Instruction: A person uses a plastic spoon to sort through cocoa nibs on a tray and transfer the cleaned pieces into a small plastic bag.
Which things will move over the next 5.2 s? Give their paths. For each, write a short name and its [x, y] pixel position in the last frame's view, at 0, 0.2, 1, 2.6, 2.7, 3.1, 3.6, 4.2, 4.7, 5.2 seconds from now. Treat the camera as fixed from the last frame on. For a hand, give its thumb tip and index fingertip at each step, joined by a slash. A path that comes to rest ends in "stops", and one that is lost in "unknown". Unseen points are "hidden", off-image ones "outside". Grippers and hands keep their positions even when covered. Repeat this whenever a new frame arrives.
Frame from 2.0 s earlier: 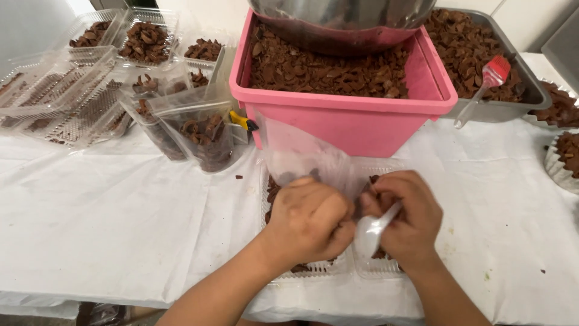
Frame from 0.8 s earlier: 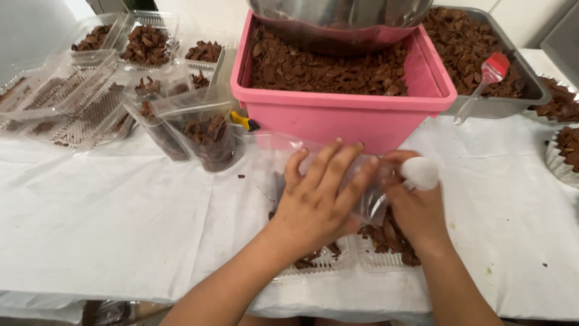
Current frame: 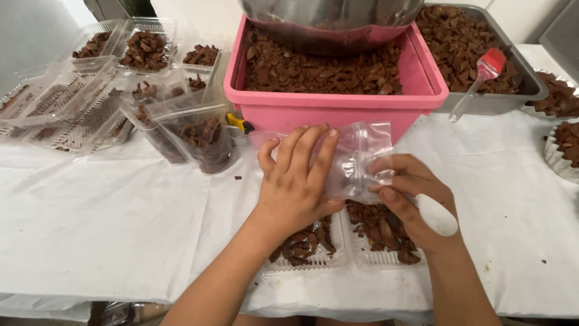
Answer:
clear plastic zip bag: [339, 163] [347, 173] [305, 155] [280, 128] [280, 125] [263, 117] [272, 154] [265, 161] [288, 175] [278, 164]
white plastic spoon: [432, 212] [416, 210] [501, 166] hidden hidden [364, 179] [341, 174] [330, 186] [332, 175] [335, 218]
left hand: [343, 194]/[332, 134] [371, 214]/[342, 140] [352, 188]/[283, 128] [312, 164]/[255, 104] [312, 163]/[254, 103] [299, 144]/[245, 90] [303, 167]/[274, 119] [286, 179]/[262, 133] [301, 207]/[290, 153] [301, 186]/[279, 140]
right hand: [384, 192]/[371, 187] [380, 199]/[360, 193] [461, 155]/[445, 155] unknown

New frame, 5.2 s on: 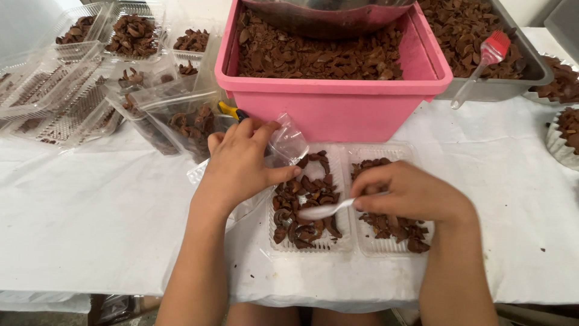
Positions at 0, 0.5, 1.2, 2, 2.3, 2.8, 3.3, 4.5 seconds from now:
clear plastic zip bag: [276, 152] [277, 150] [277, 149] [275, 151] [275, 150] [277, 153] [290, 158] [284, 150]
white plastic spoon: [335, 207] [337, 171] [349, 159] [331, 190] [323, 203] [347, 172] [330, 158] [332, 196]
left hand: [300, 174]/[276, 127] [298, 171]/[275, 130] [298, 170]/[273, 129] [298, 170]/[273, 130] [297, 169]/[272, 129] [298, 178]/[280, 134] [310, 185]/[295, 134] [303, 173]/[283, 129]
right hand: [355, 206]/[349, 208] [349, 174]/[345, 167] [356, 168]/[352, 162] [346, 191]/[328, 187] [329, 201]/[309, 200] [367, 174]/[353, 164] [344, 165]/[333, 152] [349, 192]/[333, 191]

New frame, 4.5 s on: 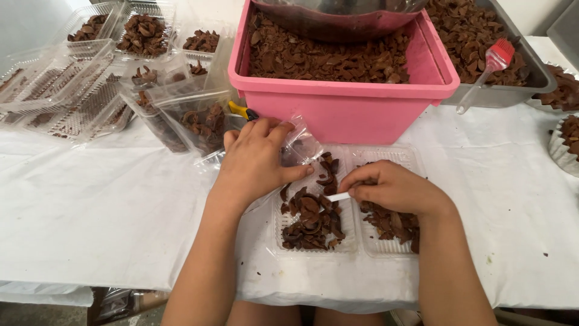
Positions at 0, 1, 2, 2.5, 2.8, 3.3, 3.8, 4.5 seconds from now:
clear plastic zip bag: [289, 150] [295, 153] [272, 163] [266, 171] [268, 171] [269, 171] stops
white plastic spoon: [337, 197] [354, 140] [333, 168] [342, 174] [356, 174] [353, 190] [345, 223] [341, 212]
left hand: [308, 172]/[289, 130] [314, 178]/[296, 126] [272, 130]/[291, 126] [270, 129]/[282, 133] [272, 130]/[281, 138] [275, 130]/[281, 138] [283, 129]/[289, 140] [286, 130]/[289, 140]
right hand: [353, 192]/[337, 191] [368, 151]/[361, 140] [357, 173]/[339, 167] [371, 177]/[350, 170] [384, 180]/[365, 173] [382, 191]/[360, 185] [365, 217]/[348, 219] [361, 205]/[344, 208]

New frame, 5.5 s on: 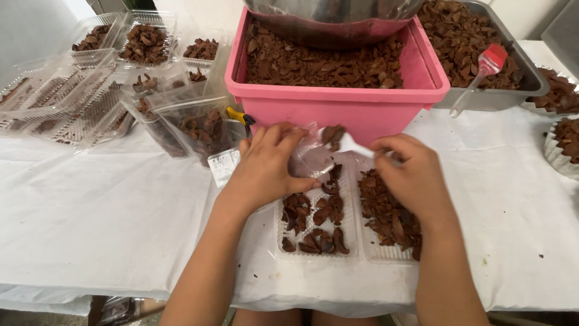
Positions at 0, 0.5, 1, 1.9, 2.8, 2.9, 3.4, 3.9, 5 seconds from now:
clear plastic zip bag: [300, 158] [265, 179] [253, 200] [275, 178] [262, 172] [261, 173] stops
white plastic spoon: [360, 149] [344, 165] [329, 202] [355, 165] [322, 164] [315, 167] [324, 200] [342, 182] [362, 145]
left hand: [318, 187]/[306, 133] [279, 173]/[277, 150] [257, 162]/[274, 162] [292, 200]/[275, 154] [281, 191]/[257, 149] stops
right hand: [375, 162]/[367, 150] [367, 173]/[352, 163] [349, 200]/[331, 200] [374, 171]/[362, 160] [348, 176]/[333, 168] [342, 180]/[325, 174] [351, 203]/[327, 198] [369, 187]/[354, 182] [385, 143]/[390, 142]

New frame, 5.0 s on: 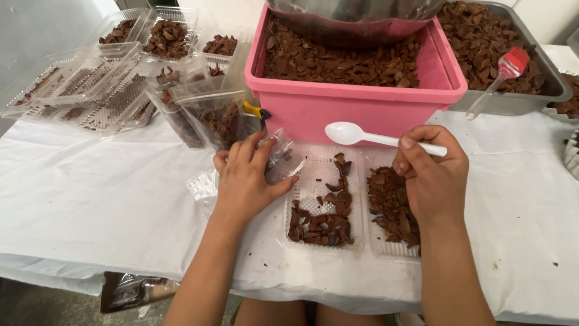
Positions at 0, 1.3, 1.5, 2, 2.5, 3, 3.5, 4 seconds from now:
clear plastic zip bag: [273, 163] [274, 162] [275, 162] [276, 161] [284, 166] stops
white plastic spoon: [378, 139] [368, 173] [354, 182] [342, 183] [373, 150] [339, 154] [353, 170] [330, 194]
left hand: [293, 179]/[273, 143] [294, 178]/[272, 144] [294, 178]/[272, 144] [295, 177]/[274, 143] [302, 185]/[285, 144] [307, 192]/[291, 147] [304, 186]/[287, 144] [303, 184]/[286, 144]
right hand: [401, 138]/[407, 137] [375, 154]/[376, 141] [360, 167]/[358, 154] [351, 169]/[347, 162] [400, 135]/[401, 128] [360, 155]/[363, 145] [374, 157]/[369, 146] [345, 179]/[341, 173]

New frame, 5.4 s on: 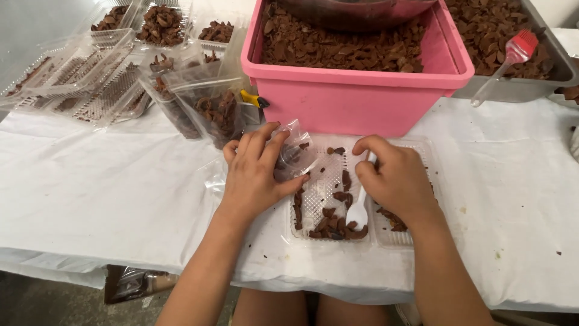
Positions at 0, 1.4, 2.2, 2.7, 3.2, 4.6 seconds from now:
white plastic spoon: [361, 197] [325, 190] [352, 134] [365, 157] [357, 159] hidden
right hand: [367, 167]/[356, 158] [345, 171]/[337, 167] [375, 132]/[375, 126] [392, 143]/[386, 139] [385, 149]/[376, 143] [366, 157]/[359, 163]

